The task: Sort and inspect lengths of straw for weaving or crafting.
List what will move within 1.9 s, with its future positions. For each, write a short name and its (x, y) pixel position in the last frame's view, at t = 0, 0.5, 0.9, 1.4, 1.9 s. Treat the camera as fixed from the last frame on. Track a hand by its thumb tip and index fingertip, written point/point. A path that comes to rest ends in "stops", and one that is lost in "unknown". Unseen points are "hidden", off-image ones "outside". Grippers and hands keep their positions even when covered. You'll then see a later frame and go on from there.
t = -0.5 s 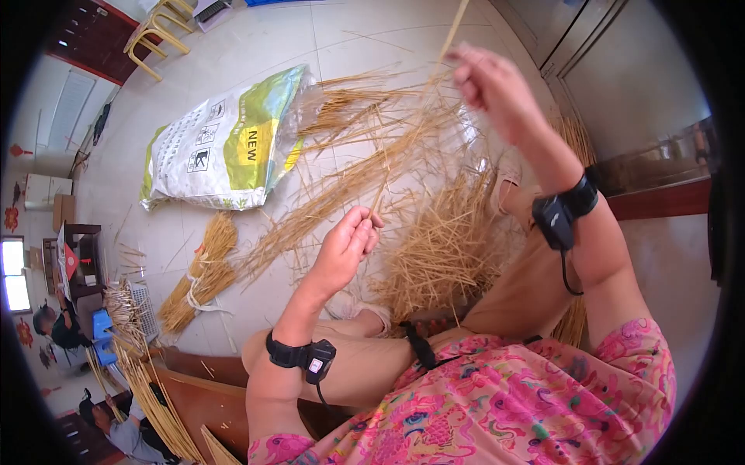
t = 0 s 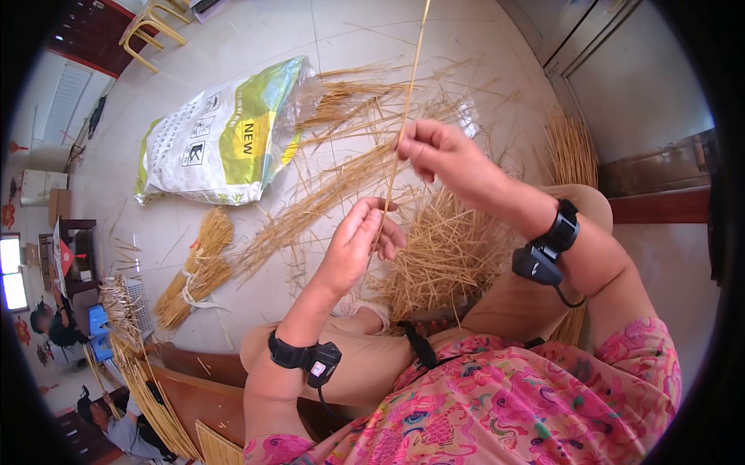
long straw stalk: (405, 120) (397, 105) (398, 112) (396, 114) (402, 115)
right hand: (399, 147)/(399, 156) (387, 185)/(387, 189) (382, 196)/(384, 202) (387, 194)/(385, 198) (390, 197)/(387, 200)

